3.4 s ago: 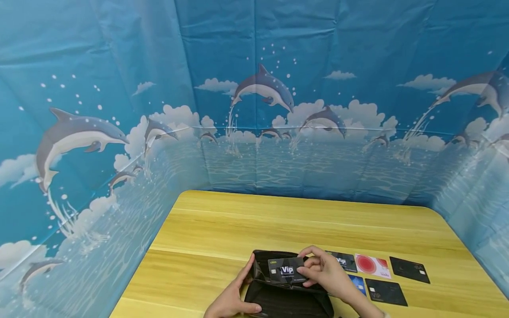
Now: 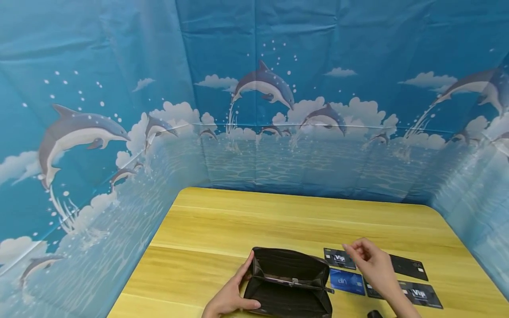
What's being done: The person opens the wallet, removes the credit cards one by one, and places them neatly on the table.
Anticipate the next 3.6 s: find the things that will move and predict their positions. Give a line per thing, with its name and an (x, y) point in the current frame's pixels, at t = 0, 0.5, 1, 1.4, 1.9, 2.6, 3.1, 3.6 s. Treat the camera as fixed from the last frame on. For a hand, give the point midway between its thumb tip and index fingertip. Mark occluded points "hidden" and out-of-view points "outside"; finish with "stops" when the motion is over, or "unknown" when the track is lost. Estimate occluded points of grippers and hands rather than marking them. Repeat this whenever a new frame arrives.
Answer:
gold card with magnetic stripe: hidden hidden hidden (279, 273) (282, 271) (281, 275) (283, 270) (290, 262)
right hand: (354, 248) (292, 278) (293, 281) (294, 276) (296, 276) (295, 278) (295, 271) (304, 258)

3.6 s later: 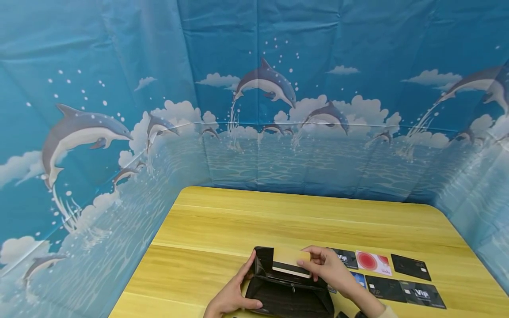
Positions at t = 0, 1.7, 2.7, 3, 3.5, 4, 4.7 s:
gold card with magnetic stripe: (292, 262) (363, 307) (361, 306) stops
right hand: (306, 258) (378, 301) (376, 296) (364, 274) (307, 265) (299, 277) (300, 278)

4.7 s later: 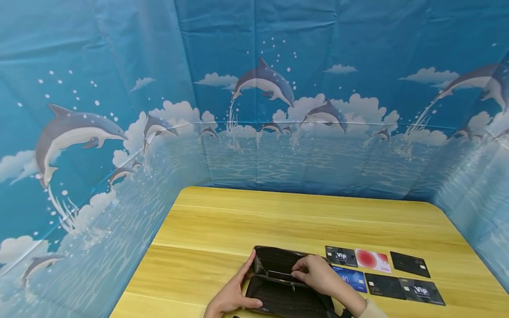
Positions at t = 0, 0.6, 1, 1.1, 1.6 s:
plain black card: (282, 274) (284, 271) (284, 269) (284, 269) (296, 267)
right hand: (299, 276) (301, 275) (300, 271) (300, 269) (312, 259)

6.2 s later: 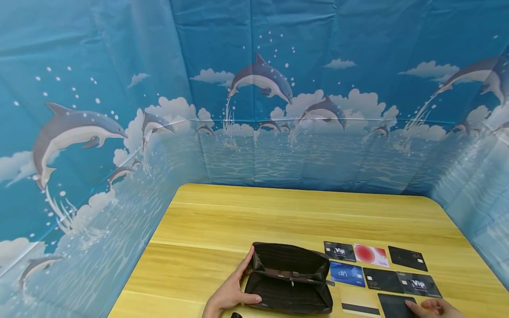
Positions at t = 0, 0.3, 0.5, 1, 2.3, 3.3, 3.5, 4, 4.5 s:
brown zip wallet: (288, 277) (288, 278) (288, 277) (288, 277) (285, 267) stops
left hand: (264, 270) (263, 270) (264, 270) (264, 270) (264, 257) (259, 248) (259, 248) (262, 248) (261, 241)

